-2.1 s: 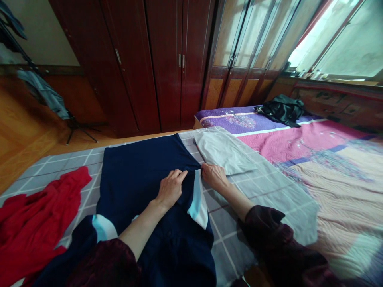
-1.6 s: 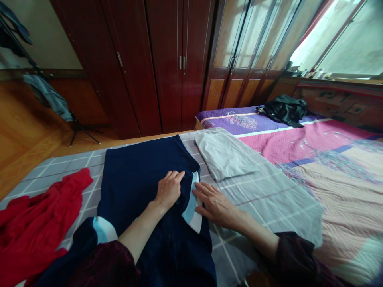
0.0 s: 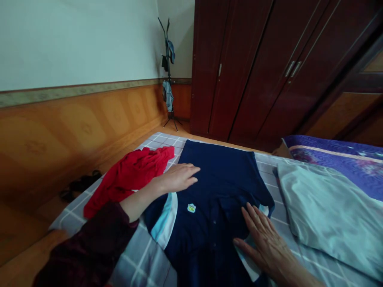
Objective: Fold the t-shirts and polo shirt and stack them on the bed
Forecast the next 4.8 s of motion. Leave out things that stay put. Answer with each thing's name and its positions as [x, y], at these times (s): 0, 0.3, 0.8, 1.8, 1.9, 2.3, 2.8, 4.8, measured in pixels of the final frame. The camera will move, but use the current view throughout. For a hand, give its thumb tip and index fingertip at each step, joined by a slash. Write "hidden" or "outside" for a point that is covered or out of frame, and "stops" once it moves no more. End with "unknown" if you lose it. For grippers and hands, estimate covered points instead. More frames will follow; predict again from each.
navy blue polo shirt: [217, 206] [217, 198] [219, 205] [225, 195] [225, 198] [218, 215] stops
left hand: [196, 179]/[201, 171] [155, 195]/[157, 193] [156, 200]/[155, 195] [178, 190]/[185, 180] [180, 185]/[186, 176] [182, 182]/[180, 184] [181, 180]/[180, 180] [174, 237]/[172, 244]
right hand: [236, 239]/[239, 210] [187, 244]/[186, 209] [173, 232]/[172, 204] [202, 195]/[196, 183] [202, 195]/[195, 183] [201, 193]/[202, 187] [205, 187]/[204, 188] unknown

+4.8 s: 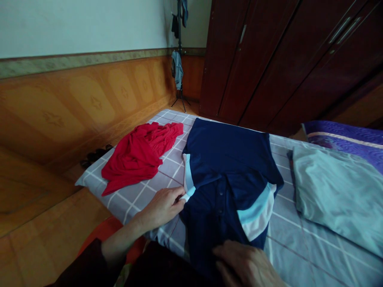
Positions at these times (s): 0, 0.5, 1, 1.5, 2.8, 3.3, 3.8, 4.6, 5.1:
navy blue polo shirt: [226, 187] [224, 188] [225, 180] [223, 175] [224, 192] [222, 192] [225, 195] [224, 179] [229, 169]
left hand: [184, 200]/[182, 205] [175, 201]/[178, 203] [187, 178]/[194, 175] [184, 158]/[186, 158] [198, 258]/[202, 234] [209, 243]/[213, 238] [203, 234]/[217, 228] [174, 194]/[192, 201] unknown

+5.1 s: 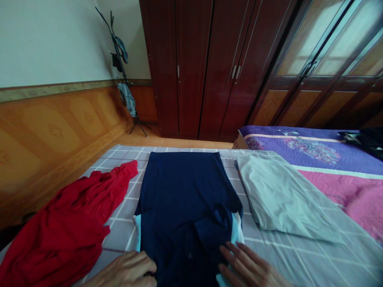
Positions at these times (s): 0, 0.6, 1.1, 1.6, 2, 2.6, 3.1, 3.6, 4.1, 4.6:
navy blue polo shirt: [186, 210] [187, 194] [186, 176] [187, 194] [186, 196] [190, 193] [190, 197] [186, 195] [174, 195] [159, 188]

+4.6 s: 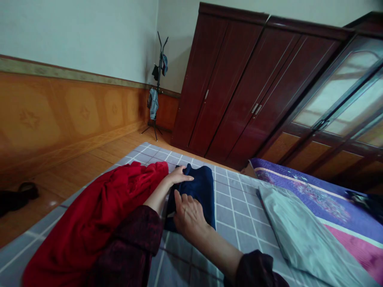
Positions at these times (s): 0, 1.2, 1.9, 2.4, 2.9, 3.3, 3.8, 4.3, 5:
navy blue polo shirt: [194, 195] [192, 200] [195, 202] [200, 203] [203, 204] [203, 204] [198, 198] [201, 200] [204, 203]
left hand: [193, 180]/[188, 169] [186, 174]/[189, 166] [206, 189]/[203, 177] [219, 192]/[218, 182] [220, 183]/[216, 172] [218, 195]/[217, 183] [174, 203]/[168, 206] [181, 208]/[171, 212] [179, 217]/[170, 216]
right hand: [180, 214]/[176, 195] [183, 237]/[175, 233] [191, 253]/[189, 229] [196, 255]/[198, 216] [201, 260]/[200, 220] [195, 273]/[191, 231] [204, 236]/[198, 230] [204, 233]/[203, 230] [229, 237]/[220, 236]

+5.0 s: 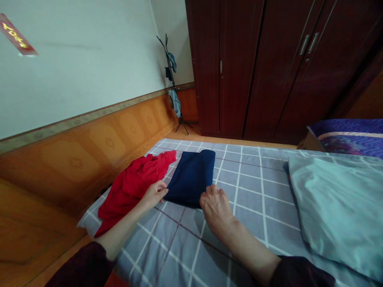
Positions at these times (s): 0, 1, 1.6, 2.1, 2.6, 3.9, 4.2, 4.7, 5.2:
navy blue polo shirt: [191, 178] [191, 201] [188, 201] [189, 200] [192, 206] outside outside [382, 229] [359, 214]
left hand: [170, 189]/[166, 189] [169, 219]/[162, 222] [186, 183]/[187, 172] [191, 175]/[191, 166] [200, 171]/[200, 166] [370, 144]/[364, 137] outside [382, 255]/[358, 208] [358, 224]/[348, 204]
right hand: [210, 205]/[204, 205] [203, 224]/[199, 220] [181, 223]/[190, 195] [180, 223]/[191, 196] [218, 211]/[225, 212] outside outside [354, 191]/[380, 181] [310, 165]/[321, 156]

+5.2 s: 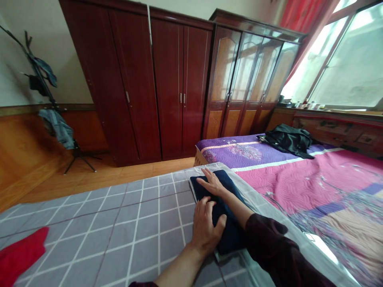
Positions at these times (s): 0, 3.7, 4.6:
navy blue polo shirt: [223, 209] [212, 212] [212, 212]
red t-shirt: [21, 255] hidden outside
right hand: [199, 180]/[202, 171] [150, 271]/[149, 257] [166, 262]/[156, 259]

